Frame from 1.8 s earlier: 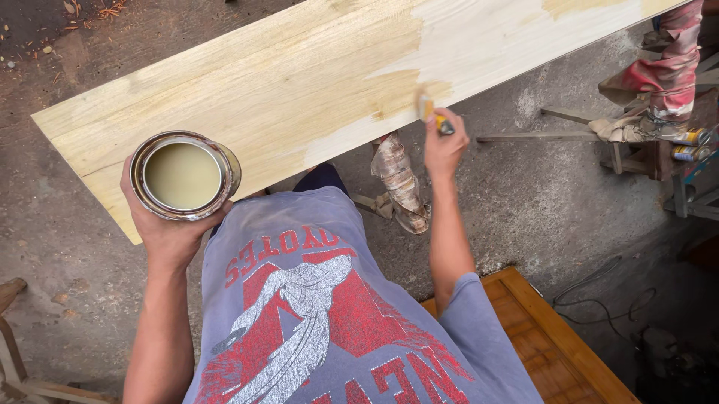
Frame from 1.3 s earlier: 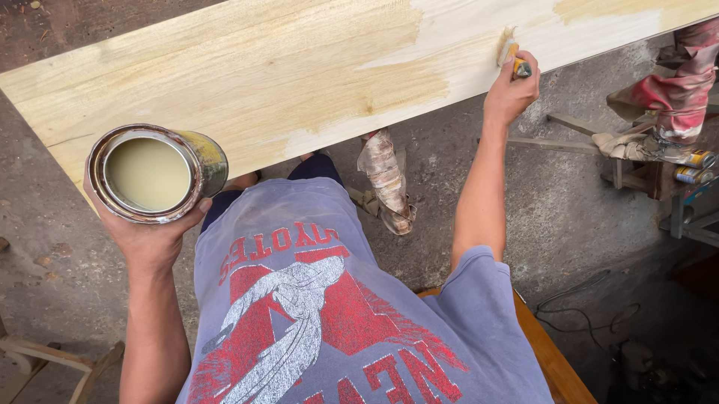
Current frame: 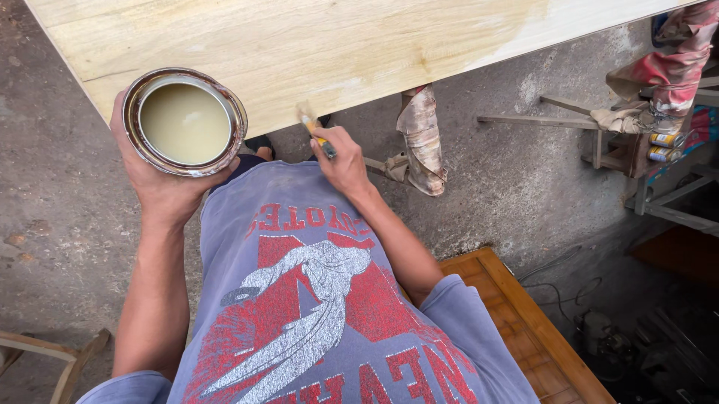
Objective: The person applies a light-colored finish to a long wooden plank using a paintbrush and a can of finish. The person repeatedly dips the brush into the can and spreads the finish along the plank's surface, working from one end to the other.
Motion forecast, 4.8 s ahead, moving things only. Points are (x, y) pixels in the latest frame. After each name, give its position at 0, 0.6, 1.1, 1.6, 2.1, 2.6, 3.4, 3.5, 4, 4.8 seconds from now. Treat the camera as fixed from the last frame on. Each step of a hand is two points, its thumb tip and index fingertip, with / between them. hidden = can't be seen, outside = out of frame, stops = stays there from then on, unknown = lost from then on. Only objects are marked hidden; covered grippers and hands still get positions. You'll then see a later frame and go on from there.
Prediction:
open metal can of finish: (185, 122) (170, 127) (184, 121) (236, 107) (262, 105) (265, 102) (260, 110) (261, 118) (263, 141) (332, 235)
yellow-handled paintbrush: (316, 131) (288, 120) (511, 73) (523, 75) (472, 55) (428, 12) outside outside outside (452, 202)
left hand: (243, 164)/(134, 102) (231, 167)/(120, 108) (236, 161)/(148, 103) (284, 154)/(198, 87) (308, 145)/(223, 77) (311, 139)/(225, 77) (309, 145)/(221, 100) (309, 148)/(221, 103) (309, 176)/(220, 121) (346, 258)/(310, 207)
right hand: (322, 145)/(325, 135) (284, 127)/(286, 113) (516, 72)/(521, 68) (524, 78)/(528, 73) (475, 57)/(473, 56) (432, 20)/(430, 20) outside outside outside (458, 200)/(457, 193)

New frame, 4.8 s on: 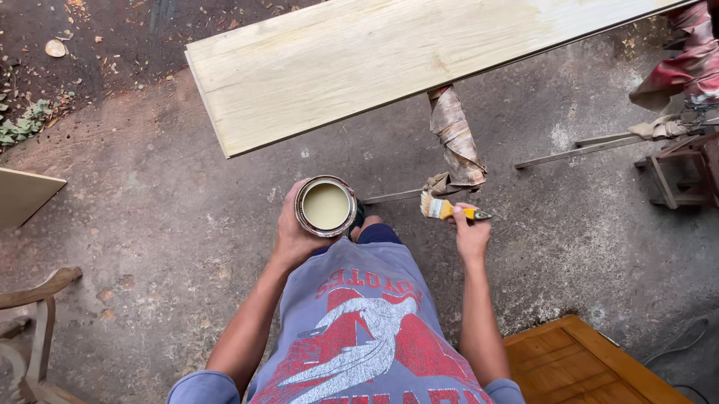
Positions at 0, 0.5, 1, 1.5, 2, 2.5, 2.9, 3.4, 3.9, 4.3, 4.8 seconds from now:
open metal can of finish: (326, 206) (383, 211) (316, 217) (202, 187) (199, 143) (297, 135) (365, 168) (484, 226) (544, 229) (602, 170) (621, 90)
yellow-handled paintbrush: (451, 210) (512, 229) (481, 134) (336, 31) (343, 21) (428, 146) (487, 190) (538, 250) (595, 244) (678, 197) (707, 88)
left hand: (340, 232)/(306, 179) (394, 243)/(366, 185) (344, 239)/(287, 201) (239, 204)/(167, 170) (233, 168)/(167, 127) (307, 169)/(273, 107) (368, 199)/(355, 137) (471, 249)/(491, 195) (526, 249)/(556, 197) (585, 196)/(605, 141) (621, 127)/(606, 70)
right hand: (455, 205)/(455, 202) (519, 230)/(519, 224) (489, 130)/(488, 125) (331, 35)/(329, 28) (341, 22)/(345, 21) (441, 143)/(443, 141) (502, 194)/(504, 188) (543, 251)/(551, 246) (593, 243)/(601, 238) (686, 200)/(690, 195) outside

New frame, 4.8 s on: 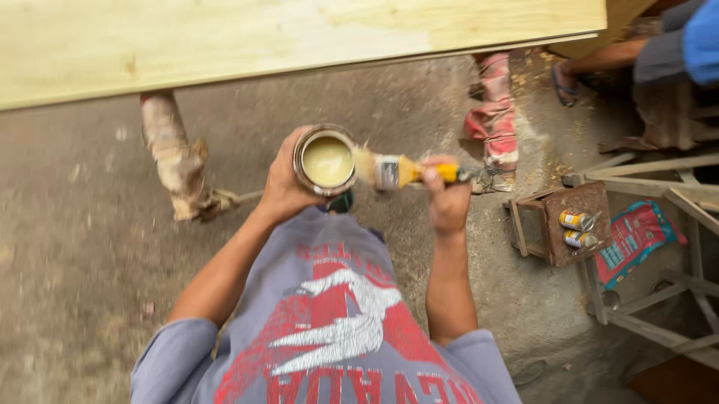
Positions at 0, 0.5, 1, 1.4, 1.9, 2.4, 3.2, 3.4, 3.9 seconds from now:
open metal can of finish: (327, 160) (265, 123) (265, 107) (264, 94) (250, 115) (239, 119) (236, 126) (233, 118) (243, 97)
yellow-handled paintbrush: (409, 172) (444, 47) (393, 72) (345, 82) (424, 39) (496, 7) outside (337, 41) (351, 124)
left hand: (332, 201)/(306, 137) (300, 150)/(237, 105) (301, 131)/(231, 84) (304, 122)/(231, 77) (291, 137)/(216, 100) (287, 141)/(205, 107) (280, 145)/(199, 117) (279, 139)/(199, 105) (282, 129)/(207, 83)
right hand: (427, 176)/(424, 168) (454, 46)/(456, 44) (403, 75)/(402, 70) (350, 94)/(350, 85) (416, 45)/(417, 41) (491, 5)/(492, 4) outside (356, 36)/(354, 30) (360, 133)/(357, 120)

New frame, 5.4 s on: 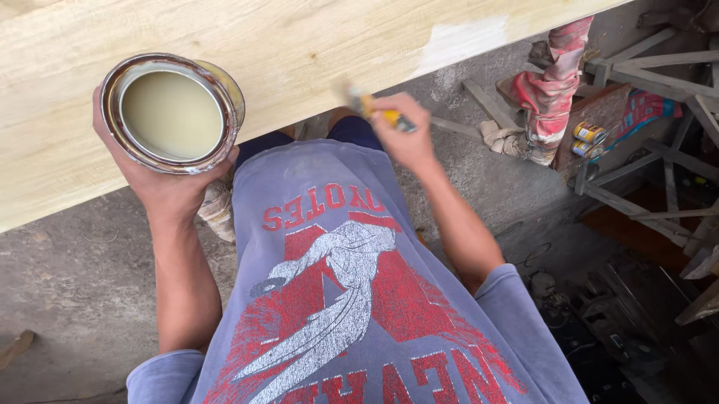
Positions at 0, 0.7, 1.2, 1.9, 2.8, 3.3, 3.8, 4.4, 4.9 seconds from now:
open metal can of finish: (172, 113) (219, 94) (224, 90) (215, 96) (198, 102) (235, 101) (280, 135) (277, 159) (320, 134)
yellow-handled paintbrush: (376, 109) (484, 60) (416, 84) (496, 39) (426, 11) outside outside outside (489, 5)
left hand: (238, 154)/(110, 93) (271, 142)/(166, 65) (278, 136)/(171, 57) (268, 139)/(155, 69) (264, 137)/(148, 86) (292, 130)/(189, 89) (326, 159)/(240, 130) (323, 178)/(234, 163) (363, 160)/(278, 115)
right hand: (382, 116)/(382, 108) (483, 59)/(486, 56) (426, 88)/(428, 82) (486, 32)/(489, 28) (425, 34)/(426, 20) outside outside outside (485, 14)/outside

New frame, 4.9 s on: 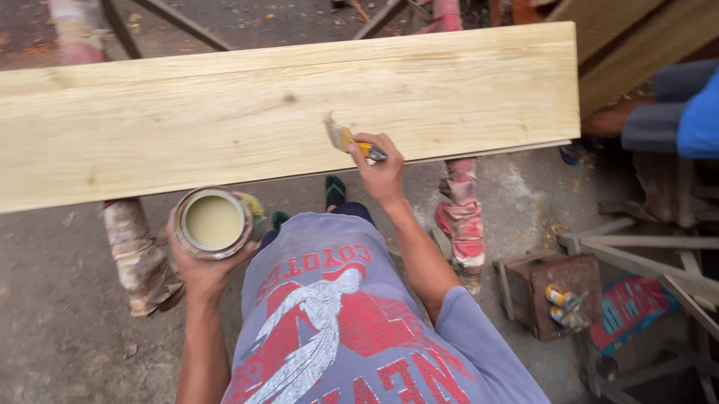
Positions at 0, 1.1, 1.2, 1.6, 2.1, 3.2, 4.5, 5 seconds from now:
open metal can of finish: (217, 222) (57, 309) (54, 320) (69, 367) (69, 362) (71, 312) (98, 291) (120, 278)
yellow-handled paintbrush: (353, 141) (71, 311) (68, 321) (80, 367) (80, 358) (75, 322) (113, 296) (132, 285)
long pale wooden plank: (275, 121) (275, 121) (275, 121) (171, 123) (159, 124) (236, 102) (251, 131) (258, 120)
left hand: (255, 246)/(183, 206) (108, 318)/(25, 306) (106, 321)/(24, 316) (108, 356)/(47, 371) (109, 343)/(51, 365) (126, 322)/(28, 310) (148, 306)/(40, 285) (168, 300)/(74, 266)
right hand: (350, 147)/(355, 138) (172, 161)/(165, 133) (177, 123)/(174, 97) (184, 68)/(200, 48) (180, 63)/(201, 45) (299, 148)/(292, 149) (295, 167)/(283, 165) (304, 187)/(309, 184)

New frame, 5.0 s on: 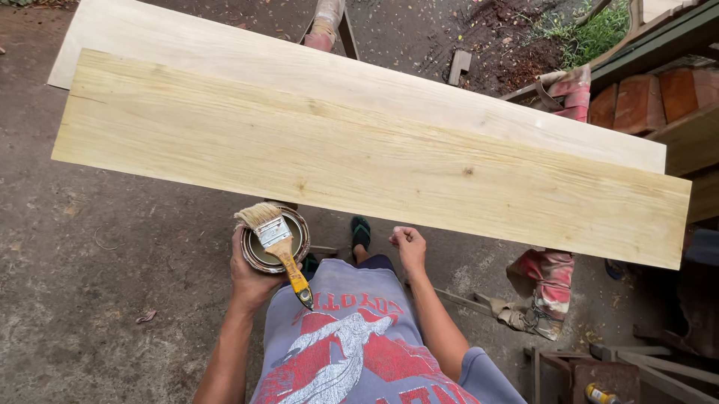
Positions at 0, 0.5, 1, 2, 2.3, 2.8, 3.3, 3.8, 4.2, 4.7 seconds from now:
open metal can of finish: (275, 239) (274, 231) (274, 239) (309, 248) (335, 248) (351, 221) (365, 202) (383, 191) (387, 197) (400, 161)
yellow-handled paintbrush: (281, 248) (280, 239) (278, 247) (317, 257) (346, 258) (360, 231) (369, 211) (377, 202) (381, 211) (398, 177)
long pale wooden plank: (376, 160) (381, 150) (389, 153) (389, 104) (387, 126) (396, 141) (442, 116) (448, 145) (452, 152) (523, 125)
left hand: (300, 269)/(250, 219) (305, 261)/(257, 214) (303, 272)/(258, 221) (339, 277)/(282, 230) (373, 268)/(304, 234) (386, 241)/(321, 207) (391, 229)/(343, 185) (401, 221)/(359, 168) (411, 219)/(361, 168) (421, 197)/(374, 138)
right hand: (393, 223)/(395, 222) (397, 197)/(391, 174) (417, 201)/(406, 178) (473, 83)/(486, 69) (468, 89)/(480, 84) (467, 106)/(475, 96) (558, 145)/(576, 134) (572, 140)/(589, 129) (527, 117)/(542, 111) (509, 160)/(545, 117)

